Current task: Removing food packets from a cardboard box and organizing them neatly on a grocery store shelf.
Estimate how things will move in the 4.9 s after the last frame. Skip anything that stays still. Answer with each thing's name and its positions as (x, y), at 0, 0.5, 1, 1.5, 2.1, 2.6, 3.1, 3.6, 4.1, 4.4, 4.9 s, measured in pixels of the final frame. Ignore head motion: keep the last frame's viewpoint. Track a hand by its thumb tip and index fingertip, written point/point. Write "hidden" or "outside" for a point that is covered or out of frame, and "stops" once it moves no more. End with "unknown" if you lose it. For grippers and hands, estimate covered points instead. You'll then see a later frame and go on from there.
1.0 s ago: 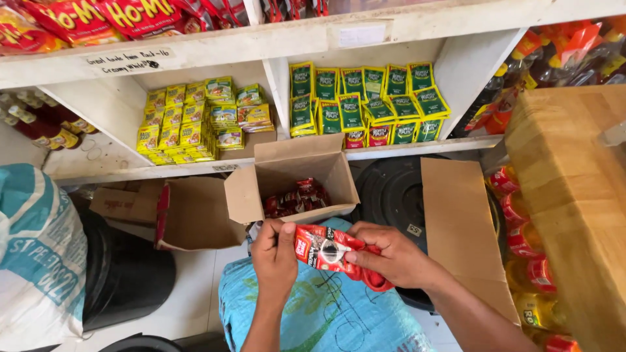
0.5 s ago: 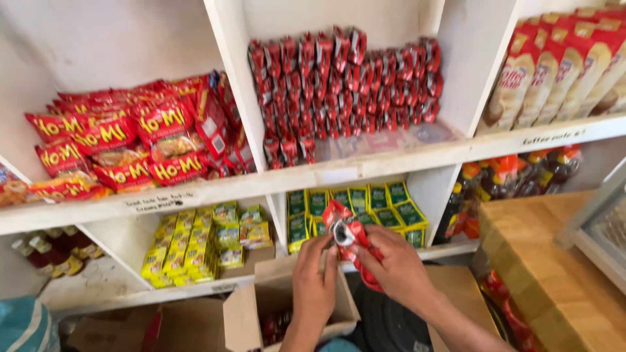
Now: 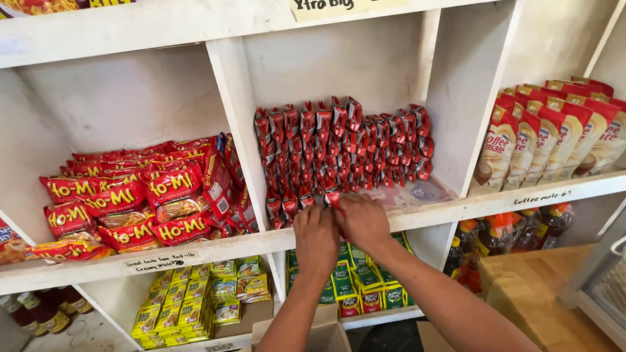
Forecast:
red coffee packet: (333, 199) (320, 194) (319, 195) (321, 201) (315, 205) stops
red cloth: (364, 269) (360, 227) (353, 227) (352, 228) (359, 332) outside outside outside outside (307, 338) outside
red coffee packet: hidden hidden hidden hidden hidden hidden hidden hidden hidden (283, 344) outside
left hand: (333, 221)/(332, 208) (328, 221)/(325, 208) (332, 230)/(323, 211) (332, 247)/(327, 232) outside outside outside outside outside (276, 345)/(273, 351) outside/(283, 350)
right hand: (335, 212)/(341, 211) (328, 210)/(335, 201) (322, 210)/(326, 193) (321, 212)/(332, 196) (355, 300)/(354, 296) outside outside outside outside (308, 336)/(309, 328) outside

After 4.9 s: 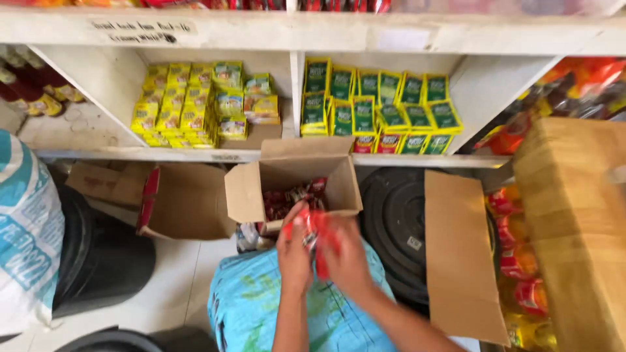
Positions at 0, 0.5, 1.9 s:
red cloth: (325, 246) (323, 288) (336, 274)
red coffee packet: (307, 228) (308, 277) (321, 303)
left hand: (301, 226)/(304, 213) (300, 275)/(316, 265) (303, 275)/(323, 271)
right hand: (322, 239)/(321, 224) (321, 303)/(315, 280) (330, 291)/(321, 280)

